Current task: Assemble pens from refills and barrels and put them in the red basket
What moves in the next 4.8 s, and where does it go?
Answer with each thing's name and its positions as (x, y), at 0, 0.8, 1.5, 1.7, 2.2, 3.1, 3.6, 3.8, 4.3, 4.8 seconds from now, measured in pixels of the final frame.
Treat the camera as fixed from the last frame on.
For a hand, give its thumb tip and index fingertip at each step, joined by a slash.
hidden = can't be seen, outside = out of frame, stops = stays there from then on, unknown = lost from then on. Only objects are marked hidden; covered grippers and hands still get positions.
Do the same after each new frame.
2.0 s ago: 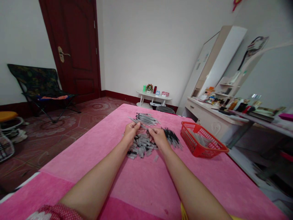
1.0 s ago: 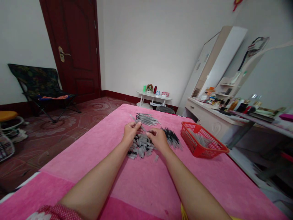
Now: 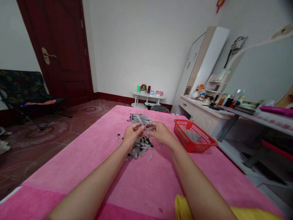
translucent pen barrel: (141, 122) (165, 116) (187, 110) (191, 117) hidden hidden hidden hidden hidden hidden
translucent pen barrel: hidden hidden hidden hidden hidden (135, 126) (135, 120) (131, 122) (119, 123) (134, 128)
left hand: (145, 126)/(145, 126) (117, 122)/(117, 122) (116, 125)/(116, 124) (117, 125)/(117, 124) (117, 125)/(118, 125) (117, 125)/(119, 124) (127, 123)/(129, 122) (133, 124)/(136, 123) (123, 121)/(123, 124) (131, 129)/(134, 127)
right hand: (149, 133)/(146, 128) (152, 140)/(148, 137) (186, 115)/(186, 107) (195, 117)/(194, 112) (175, 121)/(171, 119) (143, 127)/(142, 126) (138, 126)/(138, 128) (135, 130)/(136, 134) (137, 136)/(138, 139) (144, 127)/(143, 130)

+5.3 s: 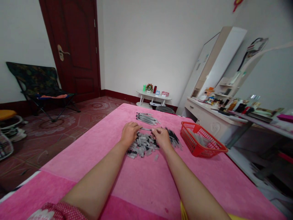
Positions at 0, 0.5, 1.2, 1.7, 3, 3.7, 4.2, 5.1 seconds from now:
translucent pen barrel: (142, 128) (142, 128) (142, 130) (142, 130) (140, 129) (142, 129) (133, 123) (144, 126)
black pen refill: hidden hidden hidden hidden hidden (152, 132) (162, 129) hidden
left hand: (139, 130)/(143, 128) (139, 130)/(143, 128) (139, 131)/(143, 130) (139, 131)/(143, 130) (137, 131)/(141, 130) (142, 129)/(140, 127) (127, 120)/(125, 122) (137, 121)/(136, 122)
right hand: (152, 129)/(151, 134) (152, 128)/(152, 134) (151, 132)/(152, 134) (152, 132)/(151, 134) (151, 135)/(151, 136) (155, 134)/(155, 133) (165, 132)/(165, 133) (151, 132)/(150, 130)

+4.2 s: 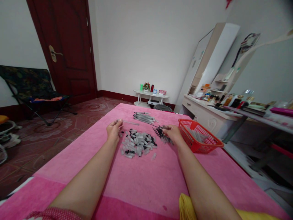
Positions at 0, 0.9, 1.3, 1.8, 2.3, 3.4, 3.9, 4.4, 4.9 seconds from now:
translucent pen barrel: (130, 123) (140, 125) (166, 118) hidden hidden hidden hidden hidden hidden
left hand: (123, 120)/(121, 122) (133, 121)/(132, 121) (129, 120)/(130, 121) (123, 121)/(124, 123) (123, 121)/(125, 122) (125, 120)/(126, 123) stops
right hand: (162, 130)/(162, 131) (148, 130)/(147, 129) (168, 122)/(168, 123) (172, 122)/(171, 120) (145, 119)/(149, 113) (146, 114)/(144, 112) (147, 114)/(146, 114) (149, 114)/(149, 113) (147, 119)/(146, 118)

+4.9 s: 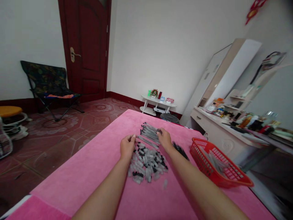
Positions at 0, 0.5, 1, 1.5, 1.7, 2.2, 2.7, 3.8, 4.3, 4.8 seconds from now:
translucent pen barrel: (154, 130) (153, 140) (158, 136) (136, 127) (141, 130) (158, 139) (158, 142) stops
left hand: (135, 135)/(137, 137) (148, 138)/(151, 136) (162, 137)/(160, 140) (138, 126)/(139, 127) (143, 128)/(143, 130) (153, 139)/(155, 137) (152, 144)/(159, 142) stops
right hand: (158, 133)/(156, 131) (158, 149)/(156, 149) (160, 145)/(159, 151) (154, 154)/(153, 153) (151, 155)/(152, 151) (170, 143)/(166, 146) (167, 145)/(166, 155) (166, 148)/(164, 152) (165, 149)/(164, 150) (166, 148)/(164, 149)

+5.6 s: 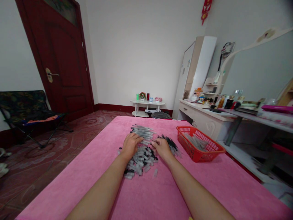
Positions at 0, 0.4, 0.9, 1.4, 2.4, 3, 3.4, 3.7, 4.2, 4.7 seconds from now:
translucent pen barrel: (143, 139) (143, 140) (142, 140) (140, 139) (148, 141) (189, 129) hidden hidden hidden hidden
translucent pen with black refill: hidden hidden hidden hidden hidden (141, 142) (141, 142) (141, 142) (142, 140) (148, 142)
black pen refill: hidden hidden (149, 143) (158, 144) hidden hidden hidden hidden hidden hidden
left hand: (138, 142)/(144, 140) (137, 143)/(144, 140) (137, 142)/(143, 139) (135, 142)/(142, 138) (144, 143)/(150, 138) (137, 143)/(140, 141) (136, 144)/(139, 143) (135, 145)/(139, 144) (138, 142)/(144, 139) (146, 142)/(151, 141)
right hand: (152, 142)/(151, 145) (153, 144)/(152, 145) (151, 147)/(151, 147) (163, 146)/(163, 148) (153, 145)/(152, 144) (186, 129)/(186, 127) (171, 134)/(169, 133) (166, 136)/(165, 135) (158, 141)/(157, 140) (152, 143)/(153, 150)

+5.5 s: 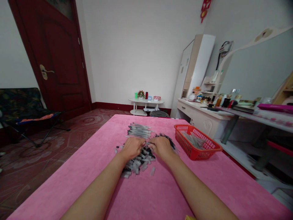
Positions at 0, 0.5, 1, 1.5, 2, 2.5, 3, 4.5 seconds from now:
translucent pen with black refill: (146, 142) (146, 142) (133, 133) (129, 127) (138, 136) stops
left hand: (142, 145)/(142, 147) (145, 144)/(147, 143) (134, 134)/(135, 137) (131, 129)/(130, 128) (136, 130)/(134, 130) stops
right hand: (150, 146)/(150, 147) (149, 143)/(152, 150) (153, 142)/(151, 141) (144, 151)/(141, 149) (147, 138)/(146, 146) (147, 141)/(148, 145) stops

